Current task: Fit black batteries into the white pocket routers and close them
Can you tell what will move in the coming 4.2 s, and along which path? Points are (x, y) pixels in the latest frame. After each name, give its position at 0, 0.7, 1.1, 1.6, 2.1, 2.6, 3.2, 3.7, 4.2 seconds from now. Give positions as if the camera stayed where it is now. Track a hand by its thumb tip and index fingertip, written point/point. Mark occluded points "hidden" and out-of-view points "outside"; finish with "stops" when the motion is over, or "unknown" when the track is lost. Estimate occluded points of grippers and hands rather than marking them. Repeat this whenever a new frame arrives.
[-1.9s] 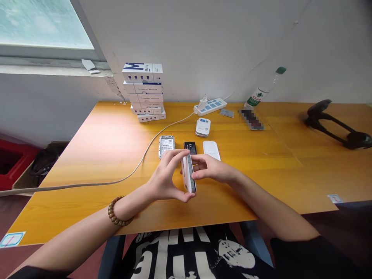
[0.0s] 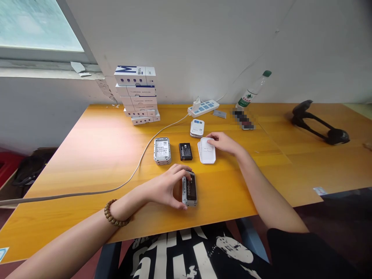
white pocket router body: (189, 189) (190, 188) (191, 187) (191, 187) (192, 186) (192, 188) (192, 184) (192, 184) (192, 180)
black battery: (191, 187) (189, 186) (189, 184) (190, 184) (192, 185) (187, 171) (184, 148) stops
left hand: (186, 212)/(191, 183) (182, 203)/(195, 175) (187, 207)/(193, 168) (189, 205)/(190, 173) (190, 206)/(186, 180) (189, 205)/(187, 179) (189, 206)/(185, 181) (189, 206)/(185, 181) (188, 200)/(185, 177)
right hand: (208, 142)/(204, 141) (204, 154)/(199, 141) (193, 176)/(191, 176) (190, 170)/(191, 176) (195, 184)/(198, 181) (193, 165)/(193, 160) (187, 142)/(185, 142) (188, 160)/(181, 144) (188, 160)/(179, 145)

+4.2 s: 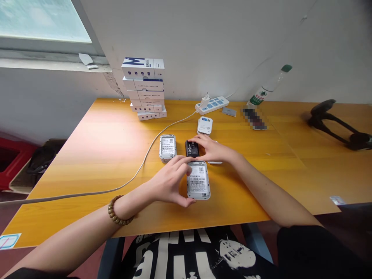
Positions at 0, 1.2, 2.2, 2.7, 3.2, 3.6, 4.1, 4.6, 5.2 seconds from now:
white pocket router body: (198, 181) (167, 146) stops
white pocket router body: (205, 124) (205, 124) (204, 125) (188, 167) (187, 167) (187, 169) (190, 174) (190, 177) (195, 185)
white router back cover: hidden hidden hidden (191, 165) (191, 165) (194, 168) (193, 172) (217, 159) (214, 151)
black battery: hidden hidden hidden hidden hidden hidden hidden (193, 173) (197, 182)
left hand: (193, 201)/(191, 177) (165, 158)/(165, 136) (179, 169)/(181, 163) (195, 188)/(189, 146) (192, 183)/(190, 149) (192, 184)/(192, 152) (195, 192)/(190, 153) (193, 197)/(193, 156) (190, 202)/(199, 175)
right hand: (194, 159)/(186, 143) (192, 160)/(185, 142) (202, 135)/(198, 116) (190, 189)/(187, 157) (195, 183)/(187, 148) (194, 187)/(188, 152) (193, 196)/(188, 150) (213, 178)/(214, 148) (215, 166)/(216, 142)

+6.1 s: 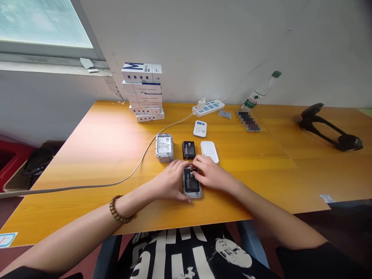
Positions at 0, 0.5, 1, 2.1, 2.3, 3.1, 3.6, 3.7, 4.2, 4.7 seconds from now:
white pocket router body: (192, 182) (194, 185) (193, 183) (185, 163) (164, 140) stops
white pocket router body: (200, 129) (200, 129) (200, 129) (200, 129) (200, 129) (199, 128) (189, 161) (187, 162) (186, 170) (184, 172)
white router back cover: hidden hidden hidden hidden hidden hidden (192, 160) (190, 162) (190, 169) (195, 170)
black battery: (191, 180) (193, 183) (196, 187) (190, 144) (189, 148) stops
left hand: (191, 204)/(193, 165) (193, 206)/(191, 171) (192, 204)/(191, 172) (183, 182)/(179, 156) (165, 155)/(157, 133) (163, 157)/(160, 132) (195, 187)/(185, 150) (193, 187)/(187, 153) (194, 188)/(189, 161) (192, 190)/(187, 162)
right hand: (193, 171)/(193, 173) (188, 170)/(195, 171) (203, 191)/(205, 190) (189, 159)/(183, 142) (190, 160)/(182, 141) (199, 138)/(195, 120) (189, 185)/(192, 156) (187, 188)/(191, 164) (195, 188)/(184, 151) (198, 186)/(188, 156)

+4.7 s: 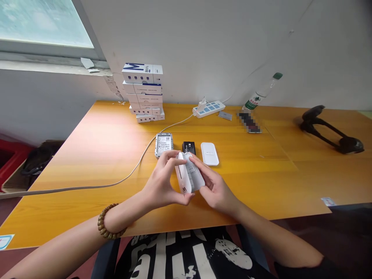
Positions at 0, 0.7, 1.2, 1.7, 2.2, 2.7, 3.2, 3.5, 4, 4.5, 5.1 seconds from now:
white pocket router body: (184, 174) (192, 184) (194, 184) (195, 183) (194, 183) (194, 183) (194, 183) (194, 183) (194, 184) (194, 186) (164, 137)
white router back cover: (195, 172) (212, 149) (210, 151) (209, 153) (209, 153) (209, 153) (209, 162) stops
black battery: hidden (194, 183) (194, 182) (194, 182) (194, 181) (193, 181) (194, 181) (194, 180) (198, 186) (191, 146) (190, 148)
left hand: (191, 192)/(187, 163) (193, 204)/(194, 177) (187, 201)/(196, 174) (192, 204)/(196, 171) (191, 202)/(197, 171) (191, 202)/(195, 169) (191, 203)/(193, 164) (191, 203)/(193, 165) (192, 205)/(193, 166) (189, 203)/(195, 174) (163, 152)/(154, 128)
right hand: (197, 187)/(188, 157) (215, 147)/(216, 143) (217, 147)/(213, 142) (212, 148)/(210, 141) (208, 151)/(204, 142) (206, 151)/(204, 142) (197, 167)/(197, 170) (195, 170)/(192, 173) (199, 191)/(199, 187) (191, 137)/(190, 136) (190, 159)/(184, 141)

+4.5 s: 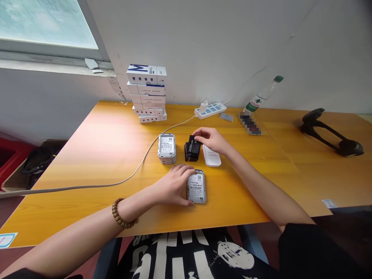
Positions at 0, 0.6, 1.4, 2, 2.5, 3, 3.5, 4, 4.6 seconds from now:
white pocket router body: (196, 187) (168, 138) (168, 143) stops
black battery: (194, 147) (193, 149) (192, 149) (193, 150) (193, 149) (193, 149) (192, 150) (192, 150) (192, 157)
left hand: (191, 204)/(198, 175) (167, 152)/(158, 129) (165, 158)/(162, 132) (168, 160)/(163, 131) (168, 159)/(163, 131) (169, 159)/(164, 131) (169, 159)/(164, 131) (169, 160)/(164, 131) (167, 162)/(161, 125)
right hand: (194, 138)/(193, 137) (193, 160)/(186, 142) (190, 159)/(185, 143) (193, 159)/(185, 143) (192, 159)/(185, 142) (190, 160)/(185, 142) (191, 161)/(185, 139) (192, 161)/(185, 136) (172, 161)/(165, 128)

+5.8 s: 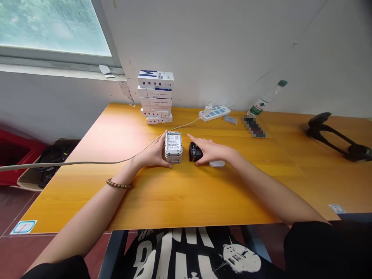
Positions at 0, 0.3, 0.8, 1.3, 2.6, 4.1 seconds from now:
left hand: (171, 168)/(168, 130) (172, 167)/(168, 130) (172, 167)/(167, 129) (172, 167)/(167, 129) (172, 167)/(166, 129) (170, 165)/(173, 139)
right hand: (196, 164)/(187, 135) (196, 162)/(187, 135) (197, 162)/(185, 135) (195, 163)/(186, 133) (196, 163)/(185, 133) (218, 172)/(212, 139)

